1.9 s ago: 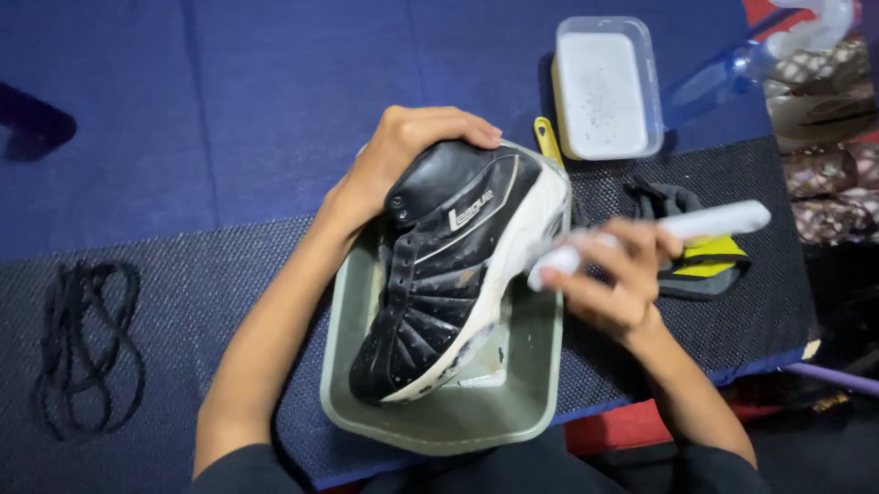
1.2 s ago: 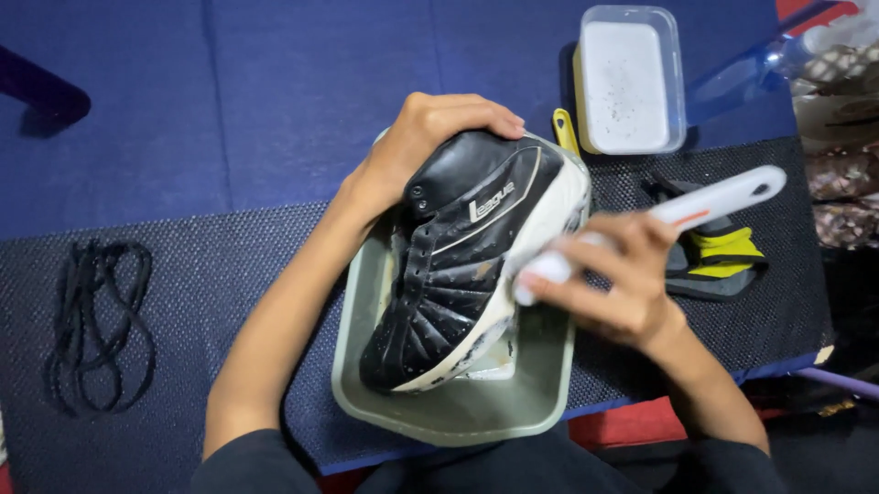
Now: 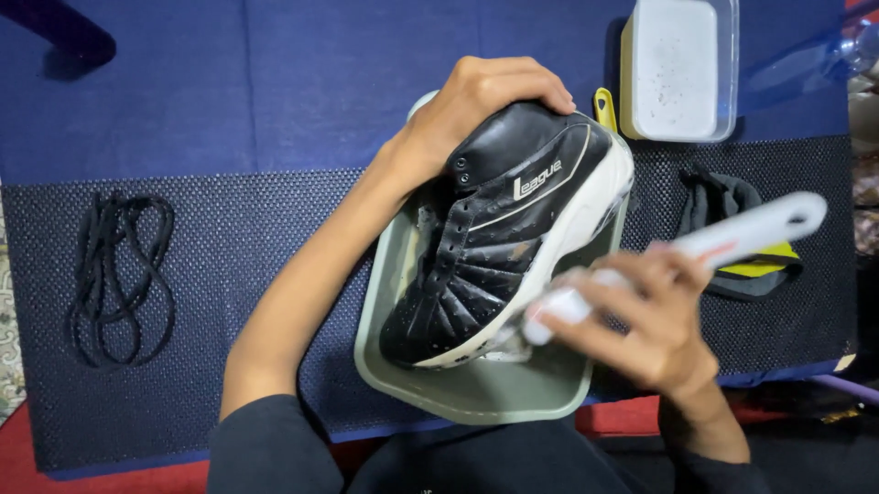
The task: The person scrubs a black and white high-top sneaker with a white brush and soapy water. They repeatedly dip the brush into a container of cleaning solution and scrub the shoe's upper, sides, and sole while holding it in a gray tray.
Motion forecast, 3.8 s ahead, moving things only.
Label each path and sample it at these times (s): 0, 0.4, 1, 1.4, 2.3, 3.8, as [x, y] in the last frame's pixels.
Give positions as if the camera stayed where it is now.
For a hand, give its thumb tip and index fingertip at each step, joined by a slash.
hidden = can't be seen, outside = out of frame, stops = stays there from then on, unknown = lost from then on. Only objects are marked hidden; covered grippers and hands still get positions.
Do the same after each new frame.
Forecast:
white long-handled scrub brush: [676, 263] [626, 301] [675, 276] [637, 301] [732, 249] [742, 201]
right hand: [556, 308]/[552, 310] [489, 364]/[473, 362] [558, 307]/[539, 325] [491, 371]/[521, 367] [593, 266]/[570, 276] [621, 245]/[613, 254]

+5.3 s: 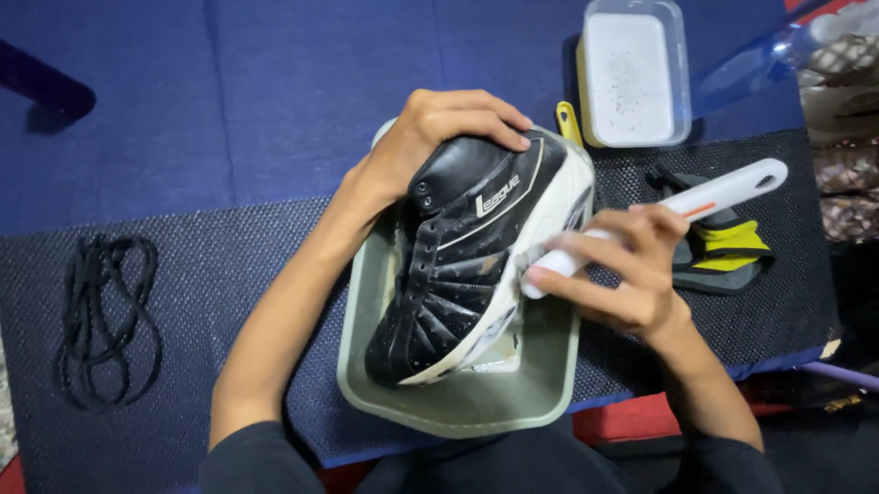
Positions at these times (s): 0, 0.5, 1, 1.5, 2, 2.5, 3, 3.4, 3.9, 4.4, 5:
black and white high-top sneaker: [477, 251] [480, 244] [500, 220] [501, 214] [504, 200] [546, 246] [533, 248] [531, 252] [532, 255] [539, 241] [529, 246]
white long-handled scrub brush: [654, 224] [621, 254] [643, 295] [638, 309] [661, 301] [691, 261] [692, 296] [716, 313] [713, 289] [700, 272] [679, 305]
gray-green plastic tray: [466, 285] [475, 278] [492, 258] [496, 251] [503, 236] [532, 226] [525, 218] [530, 219] [536, 222] [531, 224] [532, 231]
left hand: [505, 153]/[521, 149] [498, 132]/[511, 130] [484, 118]/[498, 101] [476, 112]/[498, 104] [470, 105]/[486, 90] [478, 99]/[494, 92] [470, 128]/[497, 115] [489, 133]/[507, 118] [501, 141]/[520, 122] [502, 164]/[498, 163] [481, 170]/[490, 174]
right hand: [558, 276]/[531, 272] [542, 300]/[507, 313] [519, 366]/[515, 363] [502, 373]/[510, 363] [539, 354]/[525, 353] [653, 313]/[664, 292] [639, 302]/[647, 336] [628, 341]/[628, 388] [618, 324]/[634, 363] [657, 359]/[618, 339] [629, 374]/[576, 399]

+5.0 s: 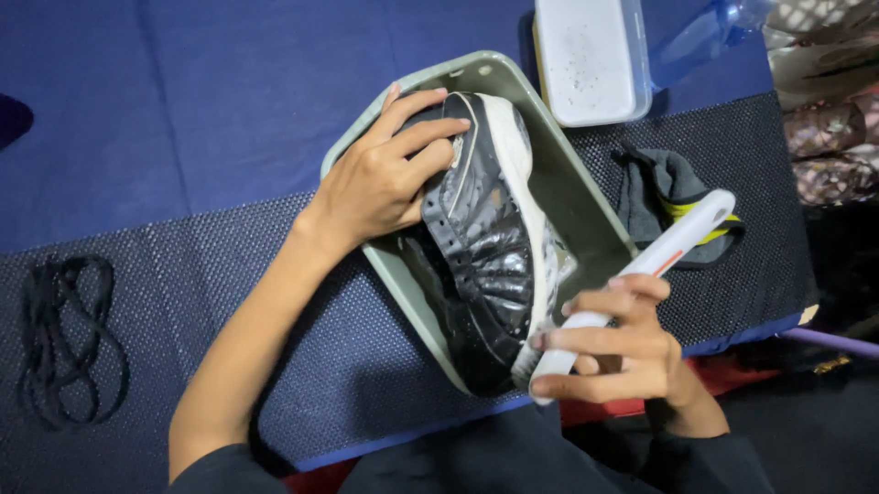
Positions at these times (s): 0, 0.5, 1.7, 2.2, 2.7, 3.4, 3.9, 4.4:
black and white high-top sneaker: [483, 236] [487, 235] [482, 248] [480, 251] stops
white long-handled scrub brush: [630, 288] [641, 269] [622, 193] [604, 185] [603, 194] [594, 203] [615, 244] [626, 144]
gray-green plastic tray: [483, 222] [483, 222] [479, 236] [478, 240] stops
left hand: [429, 162]/[436, 166] [413, 145]/[460, 115] [426, 169]/[437, 149] [435, 173]/[437, 149] [429, 178]/[439, 146] [414, 165]/[447, 100] [447, 159]/[453, 72] [432, 172]/[454, 132]
right hand: [581, 362]/[535, 388] [552, 313]/[562, 356] [611, 287]/[572, 260] [581, 244]/[566, 238] [596, 287]/[555, 286] [574, 284]/[559, 305] [554, 329]/[550, 343] [562, 180]/[549, 188]

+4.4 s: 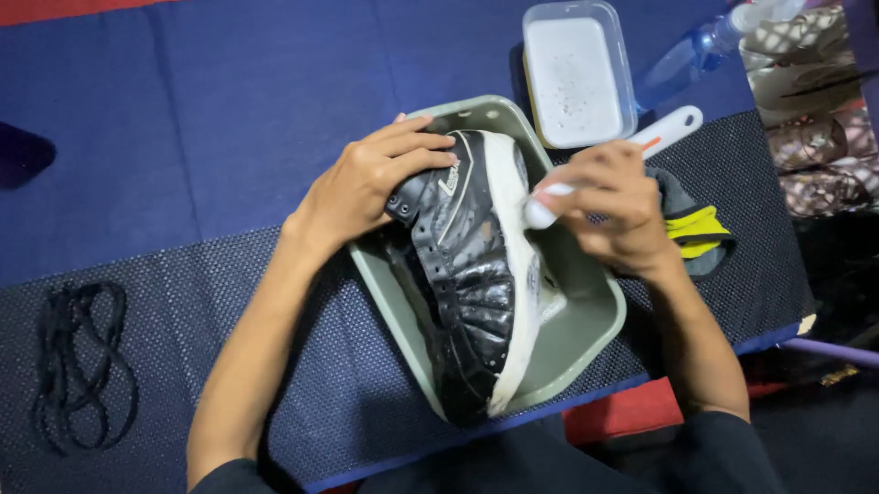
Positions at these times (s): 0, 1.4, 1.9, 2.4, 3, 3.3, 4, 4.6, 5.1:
black and white high-top sneaker: [474, 266] [472, 298] [471, 297] [472, 295] [474, 298] [475, 297] [481, 288] [482, 276] [488, 273]
white long-handled scrub brush: [614, 165] [652, 186] [639, 211] [648, 194] [637, 210] [615, 223] [607, 252] [633, 271] [637, 242]
gray-green plastic tray: [475, 261] [490, 278] [491, 278] [491, 278] [491, 278] [491, 278] [489, 274] [481, 275] [491, 270]
left hand: [432, 195]/[452, 157] [461, 194]/[456, 190] [461, 194]/[458, 187] [461, 195]/[470, 179] [455, 196]/[484, 185] [454, 194]/[485, 183] [464, 184]/[480, 176] [466, 169]/[483, 161] [472, 169]/[487, 157]
right hand: [556, 200]/[543, 208] [586, 237]/[572, 252] [561, 264]/[543, 290] [592, 264]/[570, 258] [571, 257]/[549, 272] [567, 271]/[551, 283] [585, 347]/[556, 320] [563, 343]/[563, 339] [587, 304]/[560, 287]

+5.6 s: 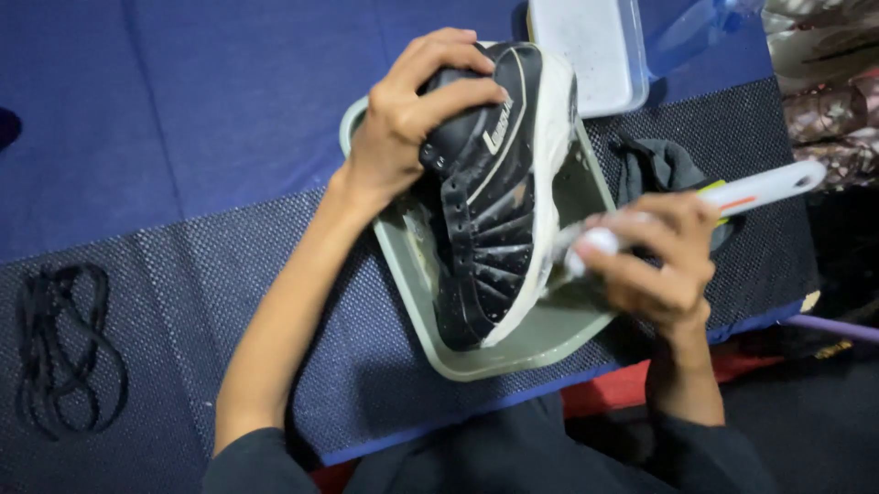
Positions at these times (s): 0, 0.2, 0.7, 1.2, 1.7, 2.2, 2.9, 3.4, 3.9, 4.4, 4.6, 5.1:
black and white high-top sneaker: [500, 189] [497, 192] [492, 190] [492, 194] [488, 206] [486, 207] [483, 217] stops
white long-handled scrub brush: [692, 213] [660, 232] [656, 209] [640, 214] [667, 214] [674, 209] [671, 177] [665, 156] [703, 85] [696, 33] [690, 41] [692, 86]
gray-green plastic tray: [483, 224] [483, 223] [482, 221] [482, 220] [477, 247] stops
left hand: [493, 109]/[496, 88] [484, 100]/[494, 92] [462, 85]/[481, 90] [475, 58]/[508, 65] [504, 84]/[522, 80] [498, 83]/[519, 82] [494, 89]/[521, 95] [491, 85]/[522, 93] stops
right hand: [593, 251]/[577, 251] [588, 313]/[555, 291] [581, 270]/[563, 263] [575, 243]/[569, 233] [597, 247]/[591, 253] [567, 236]/[554, 245] [587, 233]/[560, 220] [590, 210]/[574, 211] [610, 144]/[585, 142] [597, 102]/[562, 120] [594, 105]/[581, 126] [612, 122]/[606, 128]

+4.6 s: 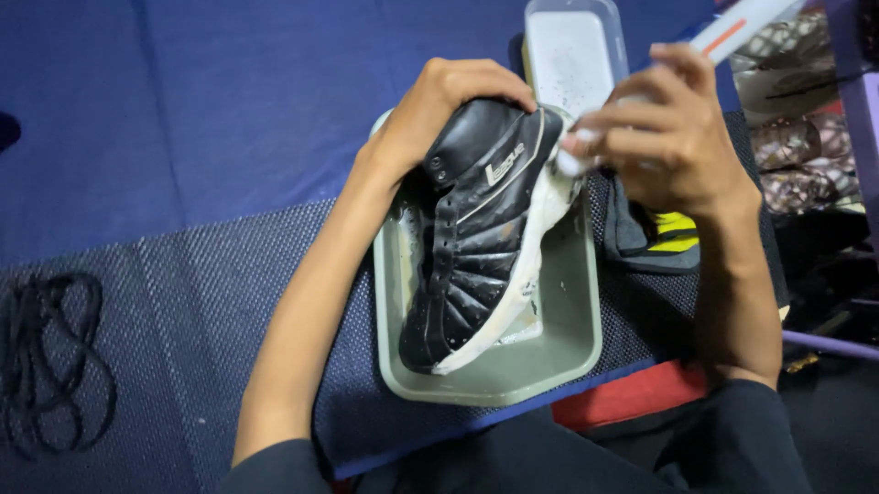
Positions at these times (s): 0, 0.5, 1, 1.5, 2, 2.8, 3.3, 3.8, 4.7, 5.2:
white long-handled scrub brush: [681, 74] [682, 113] [667, 101] [665, 137] [681, 179] [669, 143] [624, 209] [624, 272] [625, 291] [643, 274]
right hand: [595, 127]/[584, 146] [609, 144]/[605, 149] [600, 133]/[596, 140] [608, 220]/[601, 189] [584, 227]/[569, 227] [589, 185]/[568, 194] [568, 294]/[544, 285] [497, 348]/[526, 352] [498, 350]/[496, 339] [541, 323]/[519, 322]

